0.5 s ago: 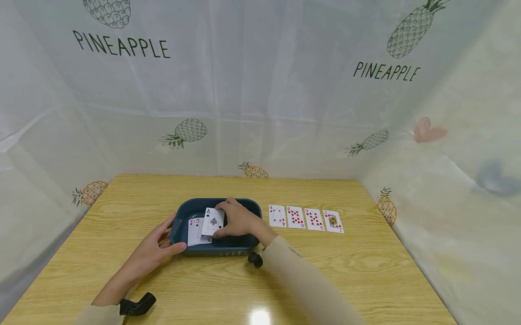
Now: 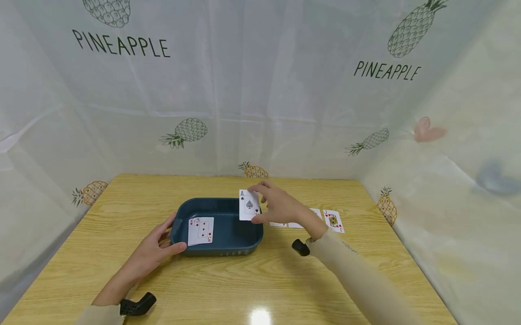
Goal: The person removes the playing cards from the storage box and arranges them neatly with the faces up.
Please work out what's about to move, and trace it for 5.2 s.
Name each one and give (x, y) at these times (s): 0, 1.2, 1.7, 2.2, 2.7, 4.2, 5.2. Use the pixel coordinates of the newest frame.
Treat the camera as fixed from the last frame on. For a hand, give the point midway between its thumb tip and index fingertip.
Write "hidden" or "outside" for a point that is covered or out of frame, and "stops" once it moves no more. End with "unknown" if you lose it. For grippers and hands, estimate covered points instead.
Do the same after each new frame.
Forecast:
ace of spades card: (249, 205) (352, 219) (353, 222) stops
right hand: (250, 208) (356, 222) (358, 227) (357, 226) (358, 226) (207, 220) (208, 232)

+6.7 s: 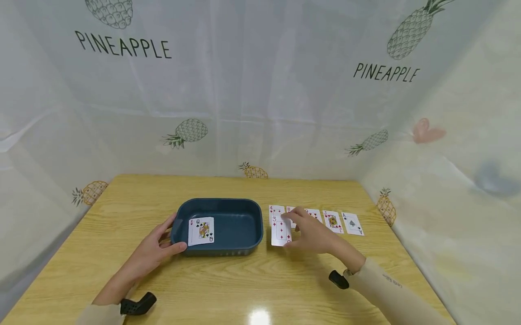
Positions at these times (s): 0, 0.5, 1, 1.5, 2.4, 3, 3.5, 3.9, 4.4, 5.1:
three of diamonds card: (281, 231) (280, 247) (279, 246) stops
queen of spades card: (205, 230) (205, 230) (205, 230) (205, 230) (205, 230) (204, 230) (206, 229) (211, 228) (220, 216) (292, 234)
right hand: (284, 235) (283, 252) (282, 251) (282, 251) (270, 231) (207, 230) (205, 232) (210, 231) (223, 220) (296, 238)

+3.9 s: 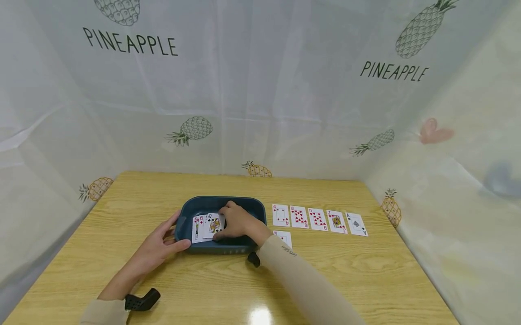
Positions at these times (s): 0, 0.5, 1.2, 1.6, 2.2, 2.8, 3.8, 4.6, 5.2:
queen of spades card: (215, 226) (225, 215) (296, 234) (305, 245) stops
right hand: (214, 229) (227, 218) (300, 237) (309, 248) (308, 250) (307, 250) (300, 233) (227, 218) (213, 225)

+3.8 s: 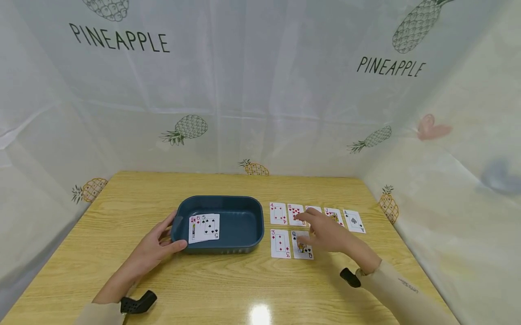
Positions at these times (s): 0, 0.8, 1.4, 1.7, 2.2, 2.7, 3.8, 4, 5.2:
five of spades card: (211, 227) (211, 227) (210, 226) (210, 227) (211, 227) (210, 225) (315, 234) (323, 241) (324, 247)
right hand: (298, 232) (223, 218) (209, 225) (209, 228) (210, 230) (211, 228) (318, 236) (327, 243) (327, 251)

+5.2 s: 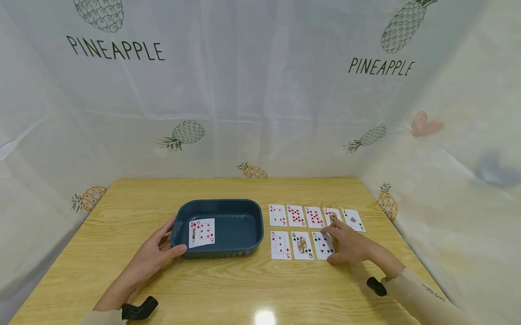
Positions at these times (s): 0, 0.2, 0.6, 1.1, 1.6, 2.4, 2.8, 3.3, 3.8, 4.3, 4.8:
six of diamonds card: (206, 231) (206, 231) (206, 231) (206, 231) (206, 231) (206, 231) (201, 230) (203, 231) (203, 229) (213, 222) (261, 209)
right hand: (327, 250) (327, 250) (326, 248) (310, 226) (257, 209) (207, 221) (200, 231) (202, 234) (205, 232) (215, 225) (264, 213)

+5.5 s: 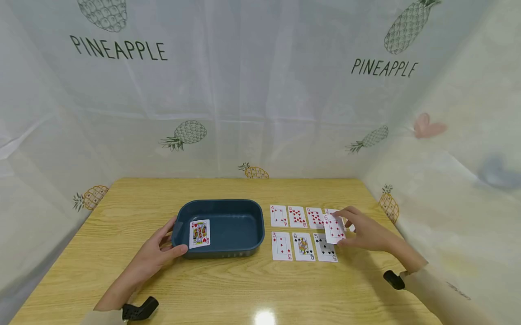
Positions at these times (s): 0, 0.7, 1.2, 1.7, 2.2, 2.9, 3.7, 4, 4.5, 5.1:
six of diamonds card: (335, 228) (347, 248) stops
king of hearts card: (199, 234) (199, 234) (199, 234) (199, 234) (199, 234) (199, 234) (199, 233) (200, 232) (212, 226) (250, 211)
right hand: (338, 233) (351, 252) (350, 252) (350, 253) (313, 232) (206, 227) (197, 235) (199, 234) (212, 230) (251, 214)

